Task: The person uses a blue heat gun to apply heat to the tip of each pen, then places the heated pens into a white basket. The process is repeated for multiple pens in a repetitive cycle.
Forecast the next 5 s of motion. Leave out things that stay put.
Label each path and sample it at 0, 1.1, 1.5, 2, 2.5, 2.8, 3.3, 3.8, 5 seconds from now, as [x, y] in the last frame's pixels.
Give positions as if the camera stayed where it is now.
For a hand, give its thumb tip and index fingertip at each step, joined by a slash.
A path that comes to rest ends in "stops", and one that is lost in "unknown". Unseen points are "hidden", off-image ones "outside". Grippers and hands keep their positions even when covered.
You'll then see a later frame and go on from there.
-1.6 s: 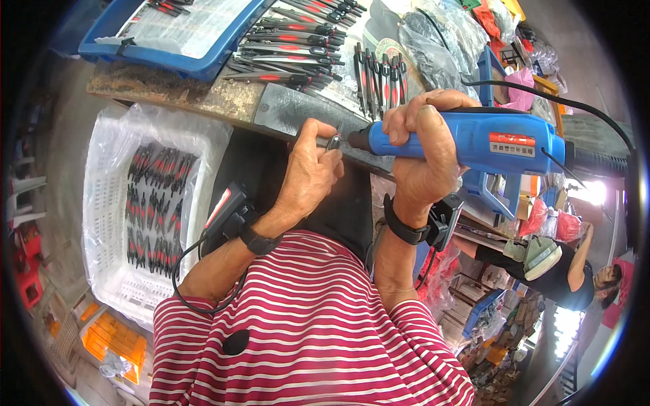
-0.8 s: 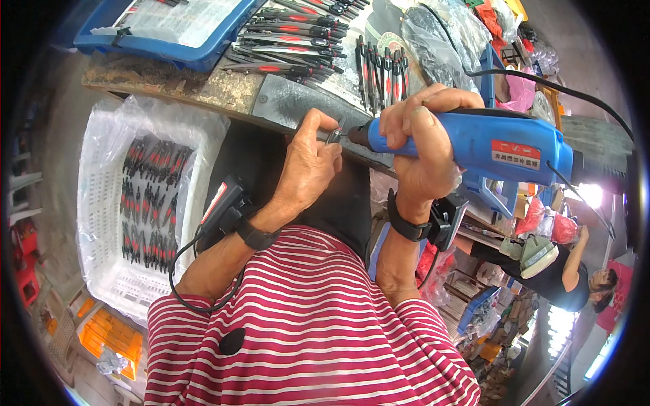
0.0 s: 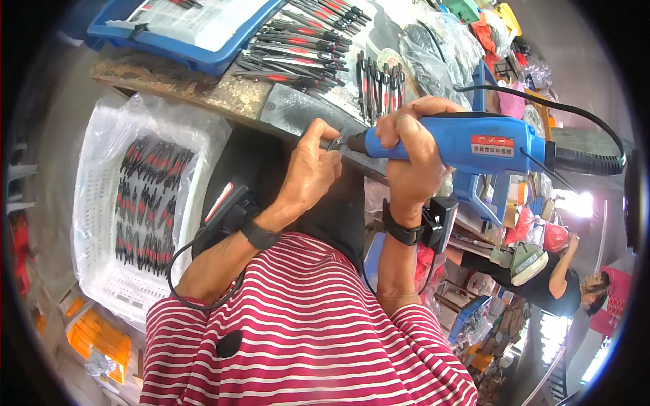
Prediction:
blue corded electric tool: [457, 142] [458, 145] [457, 142] [448, 134] [441, 136] [443, 123] [462, 171] [454, 184] [455, 194]
black and red pen: [330, 148] [331, 147] [331, 147] [330, 150] [330, 145] [330, 145] [354, 59] hidden hidden
left hand: [336, 155]/[334, 143] [338, 155]/[335, 140] [338, 152]/[335, 139] [333, 157]/[329, 137] [332, 153]/[328, 134] [333, 155]/[329, 136] [351, 63]/[345, 59] [334, 28]/[344, 25] [339, 9]/[347, 9]
right hand: [398, 121]/[407, 110] [410, 115]/[411, 111] [406, 117]/[423, 96] [384, 115]/[398, 98] [373, 110]/[382, 109] [382, 112]/[385, 114] [428, 147]/[446, 135] [413, 161]/[437, 150] [413, 169]/[437, 156]

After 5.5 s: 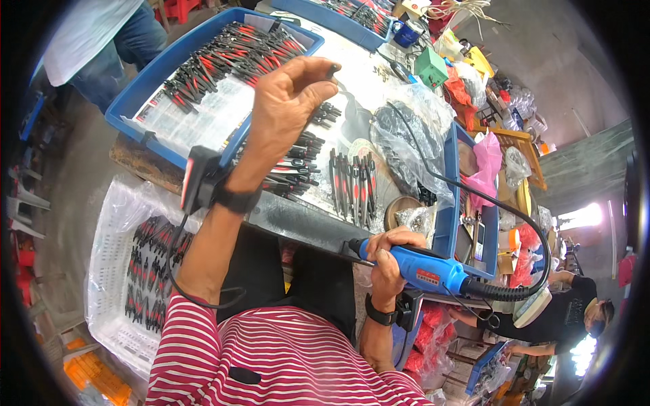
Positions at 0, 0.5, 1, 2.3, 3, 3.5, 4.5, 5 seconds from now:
blue corded electric tool: [414, 264] [421, 253] [423, 245] [407, 235] [406, 233] [398, 225] [404, 228] [394, 226]
black and red pen: [327, 75] [301, 258] [308, 272] [313, 241] stops
left hand: [335, 88]/[334, 69] [315, 236]/[320, 227] [324, 252]/[327, 226] [320, 245]/[316, 230] stops
right hand: [375, 248]/[397, 238] [394, 238]/[406, 223] [389, 227]/[404, 210] [371, 221]/[377, 202] [356, 216]/[366, 200] [342, 214]/[356, 197] [355, 216]/[367, 199] [346, 217]/[359, 202]

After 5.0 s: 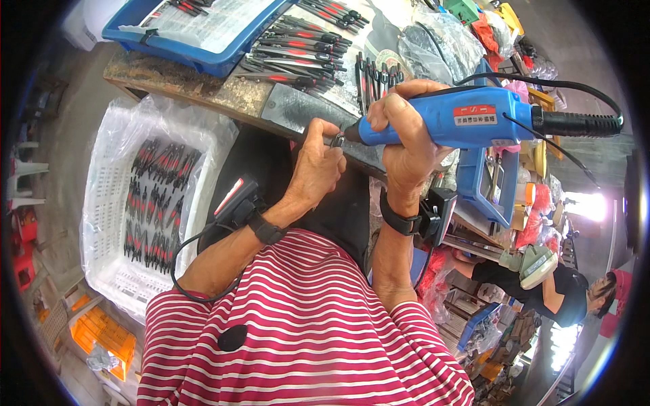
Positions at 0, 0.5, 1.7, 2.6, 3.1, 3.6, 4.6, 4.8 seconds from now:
blue corded electric tool: [445, 118] [430, 104] [429, 109] [453, 149] [439, 165] [444, 178] [447, 170] [446, 167]
black and red pen: [334, 143] [335, 143] [337, 142] [357, 68] hidden hidden hidden hidden
black and red pen: hidden hidden hidden hidden hidden [346, 16] outside [367, 91]
left hand: [338, 152]/[335, 135] [335, 154]/[336, 138] [336, 152]/[330, 131] [353, 71]/[350, 65] [328, 29]/[338, 27] [339, 19]/[347, 16] [395, 4]/outside [386, 61]/[387, 60]
right hand: [389, 99]/[405, 85] [360, 104]/[372, 88] [371, 103]/[378, 94] [407, 128]/[429, 120] [391, 143]/[416, 131] [393, 151]/[417, 139] [406, 145]/[424, 137] [412, 143]/[428, 135]

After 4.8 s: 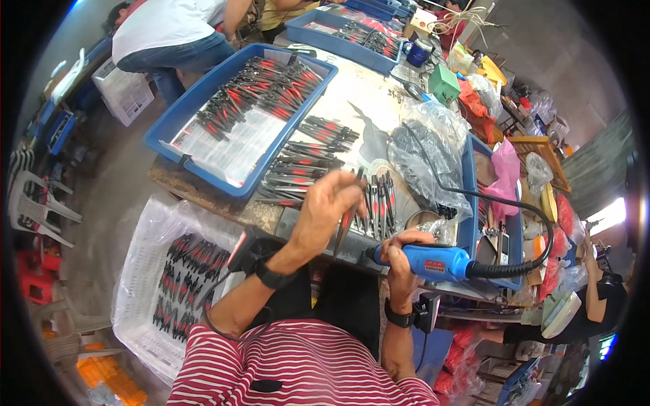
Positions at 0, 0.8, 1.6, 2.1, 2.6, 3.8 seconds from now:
blue corded electric tool: [421, 261] [427, 248] [416, 238] [410, 233] [409, 236] [398, 234]
black and red pen: [348, 213] [326, 275] [334, 252] stops
left hand: [358, 188]/[363, 183] [337, 258]/[333, 241] stops
right hand: [390, 247]/[404, 237] [392, 236]/[408, 215] [376, 228]/[382, 209] [363, 225]/[373, 213] [365, 223]/[370, 214] [353, 224]/[364, 218]

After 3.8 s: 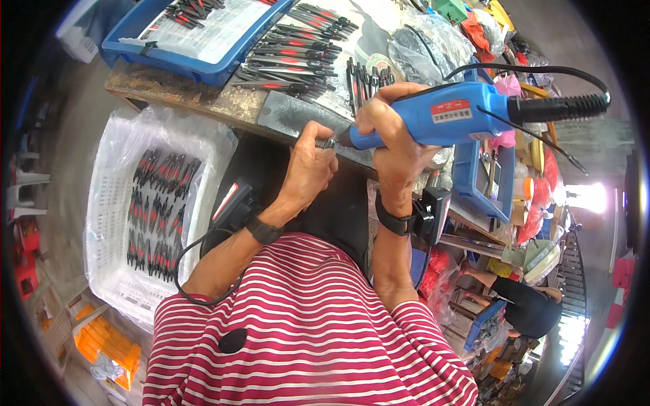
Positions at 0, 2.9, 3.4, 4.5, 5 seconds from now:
blue corded electric tool: [427, 119] [434, 151] [424, 161] [433, 176] [435, 176]
black and red pen: [328, 146] [335, 65] hidden hidden hidden
left hand: [332, 155]/[330, 138] [323, 72]/[325, 67] [313, 42]/[323, 38] [320, 30]/[326, 25] [321, 33]/[331, 30]
right hand: [369, 101]/[383, 95] [394, 136]/[409, 123] [379, 144]/[402, 131] [384, 154]/[407, 137] [384, 154]/[408, 137]

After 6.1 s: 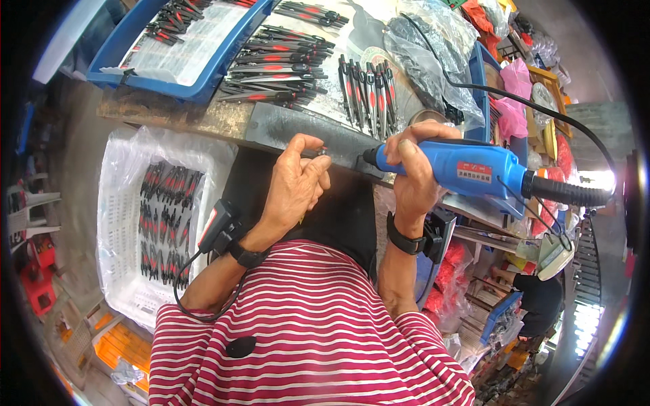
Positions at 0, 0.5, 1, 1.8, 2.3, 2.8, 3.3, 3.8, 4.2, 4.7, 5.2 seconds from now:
blue corded electric tool: [449, 167] [451, 148] [443, 143] [438, 142] [433, 142] [421, 130] [433, 136] [427, 133] [427, 127] [421, 125] [402, 125]
black and red pen: [314, 171] [322, 158] stops
right hand: [399, 140]/[419, 129] [393, 123]/[404, 99] [381, 120]/[391, 96] [373, 123]/[381, 98] [365, 120]/[379, 101] [349, 119]/[364, 108] [366, 121]/[377, 100] [357, 119]/[372, 104] [362, 119]/[379, 94] [349, 119]/[362, 97] [333, 128]/[337, 115]

